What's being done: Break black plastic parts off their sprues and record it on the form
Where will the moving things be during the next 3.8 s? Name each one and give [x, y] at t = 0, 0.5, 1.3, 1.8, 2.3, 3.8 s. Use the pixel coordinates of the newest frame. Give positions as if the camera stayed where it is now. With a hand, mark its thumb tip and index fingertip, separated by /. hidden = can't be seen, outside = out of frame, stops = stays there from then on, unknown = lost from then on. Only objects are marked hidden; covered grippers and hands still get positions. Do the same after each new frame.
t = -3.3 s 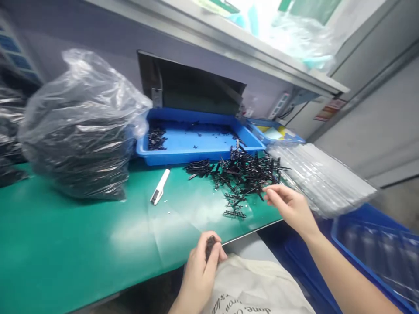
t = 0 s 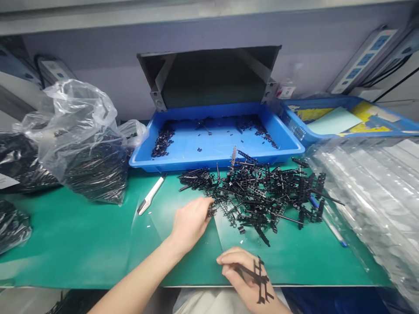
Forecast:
bundle of black plastic parts: [176, 223] [175, 209] [197, 247] [183, 246] [205, 256] [183, 185]
bunch of black plastic sprues: [259, 281] [259, 271] [252, 285] [247, 273] [230, 282] [249, 277]
black plastic sprue with parts: [221, 208] [211, 207] [227, 263] hidden hidden hidden
left hand: [206, 210]/[210, 203] [194, 204]/[188, 209] [212, 252]/[212, 256] [197, 242]/[197, 246] [220, 278]/[221, 274] [188, 193]/[179, 182]
right hand: [226, 266]/[219, 266] [236, 246]/[225, 236] [222, 263]/[216, 271] [229, 265]/[223, 287] [222, 289]/[208, 301] [232, 281]/[223, 288]

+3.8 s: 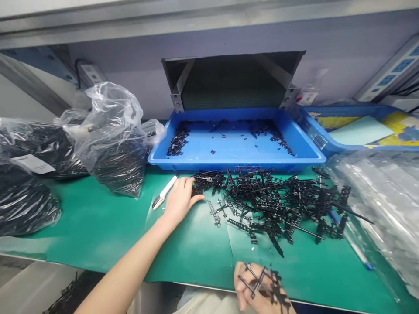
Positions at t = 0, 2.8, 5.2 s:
bunch of black plastic sprues: [265, 286] [304, 306] [273, 265]
left hand: [201, 194]/[193, 182] [229, 228]/[235, 229] [215, 250]/[221, 252]
right hand: [247, 288]/[236, 294] [269, 296]/[267, 305] [258, 258]/[246, 252]

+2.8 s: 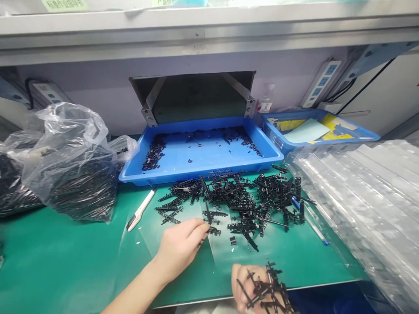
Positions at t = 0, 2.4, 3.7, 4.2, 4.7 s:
bunch of black plastic sprues: [268, 290] [246, 260] hidden [233, 260] [236, 265]
bundle of black plastic parts: hidden [191, 276] [164, 274] [187, 282] [188, 265]
left hand: [205, 234]/[211, 233] [188, 258]/[193, 258] [177, 261]/[177, 270] [190, 272]/[198, 273] [192, 252]/[195, 259]
right hand: [238, 290]/[240, 301] [231, 257]/[222, 254] unknown

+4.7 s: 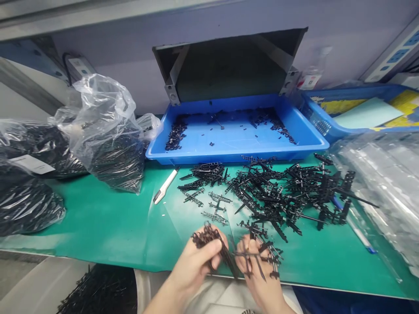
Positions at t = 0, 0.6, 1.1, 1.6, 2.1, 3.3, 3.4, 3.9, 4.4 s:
bunch of black plastic sprues: [261, 253] [253, 243] hidden hidden hidden hidden hidden hidden hidden
bundle of black plastic parts: [213, 244] [194, 176] hidden hidden hidden hidden hidden hidden hidden
bunch of black plastic sprues: [217, 208] [217, 208] [218, 209] [187, 223] [212, 272] [233, 274] [237, 275] [276, 280] [265, 266]
bundle of black plastic parts: hidden hidden hidden hidden hidden [210, 237] [208, 228] [204, 239] [198, 251]
left hand: [218, 234]/[219, 240] [206, 198]/[206, 188] [212, 221]/[219, 220] [172, 234]/[177, 232] [196, 271]/[195, 263] [217, 229]/[212, 237] [218, 223]/[212, 230] [230, 199]/[244, 200] [210, 235]/[219, 232]
right hand: [242, 249]/[243, 253] [252, 240]/[253, 244] unknown

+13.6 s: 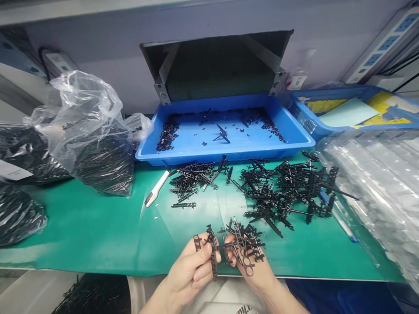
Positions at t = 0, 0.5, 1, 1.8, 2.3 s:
bunch of black plastic sprues: [247, 242] [252, 236] [251, 243] [266, 236] [252, 245]
black plastic sprue with parts: [221, 249] [224, 241] hidden hidden hidden
bundle of black plastic parts: [197, 243] [204, 250] [207, 232] [191, 184] [197, 242]
black plastic sprue with parts: [229, 175] [229, 175] [229, 175] [225, 188] [233, 260]
left hand: [213, 244]/[215, 245] [208, 236]/[209, 239] [212, 222]/[212, 227] [210, 184]/[198, 197] [215, 241]/[211, 248]
right hand: [230, 244]/[228, 252] [235, 235]/[231, 232] [235, 239]/[227, 242] [252, 230]/[243, 232] [236, 243]/[235, 262]

